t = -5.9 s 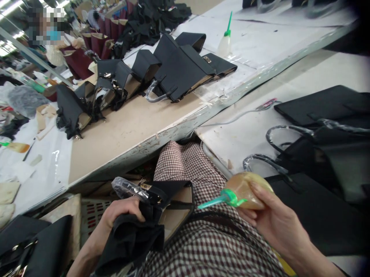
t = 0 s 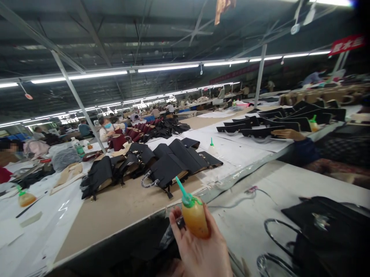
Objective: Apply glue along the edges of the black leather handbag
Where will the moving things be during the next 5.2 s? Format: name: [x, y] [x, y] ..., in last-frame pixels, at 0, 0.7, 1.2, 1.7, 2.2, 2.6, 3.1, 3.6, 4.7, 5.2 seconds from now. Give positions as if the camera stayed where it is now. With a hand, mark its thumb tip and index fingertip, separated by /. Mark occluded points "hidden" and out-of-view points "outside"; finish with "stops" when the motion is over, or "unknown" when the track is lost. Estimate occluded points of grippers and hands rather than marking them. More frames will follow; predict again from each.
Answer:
amber glue bottle with green nozzle: [195, 216] [199, 221] [225, 240] [212, 217] [215, 253] [222, 265] [237, 258] [233, 252] [227, 260] [224, 263]
black leather handbag with wrapped handles: [159, 250] [171, 248] [179, 275] [185, 269] [182, 262] [190, 259] outside outside hidden hidden
right hand: [201, 204]/[197, 202] [199, 210]/[190, 211] [224, 227]/[211, 229] [211, 206]/[200, 214] [215, 239]/[205, 254] [220, 247]/[207, 261] [239, 242]/[217, 246] [235, 238]/[219, 241] [231, 269]/[226, 236] [219, 272]/[221, 237]

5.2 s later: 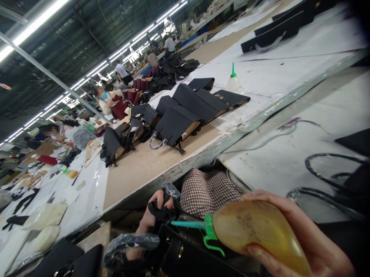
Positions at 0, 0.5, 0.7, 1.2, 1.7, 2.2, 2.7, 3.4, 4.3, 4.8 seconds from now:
amber glue bottle with green nozzle: [257, 233] [269, 231] [272, 230] [260, 242] [274, 234] [259, 207] [263, 202] [263, 206] [258, 205] [265, 209]
black leather handbag with wrapped handles: hidden [193, 258] [195, 258] [193, 259] [181, 256] [195, 232] [195, 234] [196, 237] [198, 239] [198, 240]

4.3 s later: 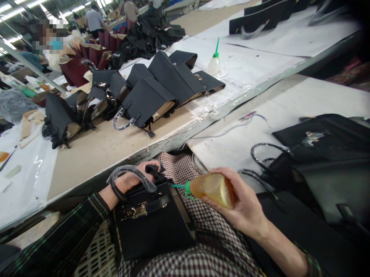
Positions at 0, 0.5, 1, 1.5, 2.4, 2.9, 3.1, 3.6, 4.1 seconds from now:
amber glue bottle with green nozzle: [212, 189] [216, 193] [220, 203] [221, 204] [223, 216] [229, 192] [213, 191] [205, 191] [210, 194]
black leather handbag with wrapped handles: [154, 221] [153, 222] [154, 223] [152, 224] [151, 234] [144, 214] [146, 217] [145, 222] [141, 229]
left hand: [152, 183]/[154, 173] [153, 183]/[155, 174] [153, 183]/[155, 175] [155, 183]/[155, 176] [150, 201]/[150, 189] [142, 213]/[135, 207] [147, 219]/[138, 214] [147, 227]/[139, 222] [145, 239]/[138, 237]
right hand: [205, 197]/[211, 173] [208, 195]/[213, 176] [210, 206]/[212, 185] [213, 210]/[215, 185] [216, 220]/[216, 199] [226, 191]/[229, 180] [207, 191]/[212, 178] [200, 191]/[204, 179] [205, 193]/[209, 184]

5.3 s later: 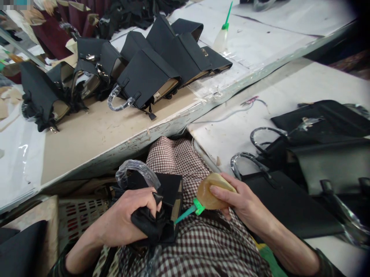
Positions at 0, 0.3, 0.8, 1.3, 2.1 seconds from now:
amber glue bottle with green nozzle: [214, 192] [221, 200] [216, 188] [227, 185] [226, 188]
black leather handbag with wrapped handles: [151, 209] [153, 210] [154, 210] [156, 206] [160, 204]
left hand: [156, 221]/[150, 222] [155, 219]/[147, 219] [157, 220]/[148, 219] [154, 218]/[143, 213] [155, 217]/[144, 211]
right hand: [210, 187]/[207, 186] [217, 195]/[212, 191] [210, 183]/[213, 178] [225, 180]/[221, 177] [226, 182]/[218, 179]

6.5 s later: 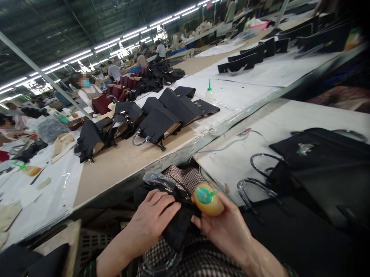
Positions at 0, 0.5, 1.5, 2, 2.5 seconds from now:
amber glue bottle with green nozzle: [208, 200] [216, 202] [232, 185] [212, 184] [192, 182]
black leather handbag with wrapped handles: [168, 209] [169, 201] hidden hidden [155, 217]
left hand: [169, 217]/[182, 206] [165, 200]/[173, 199] unknown
right hand: [211, 187]/[202, 186] [214, 191]/[203, 194] [230, 184]/[224, 176] unknown

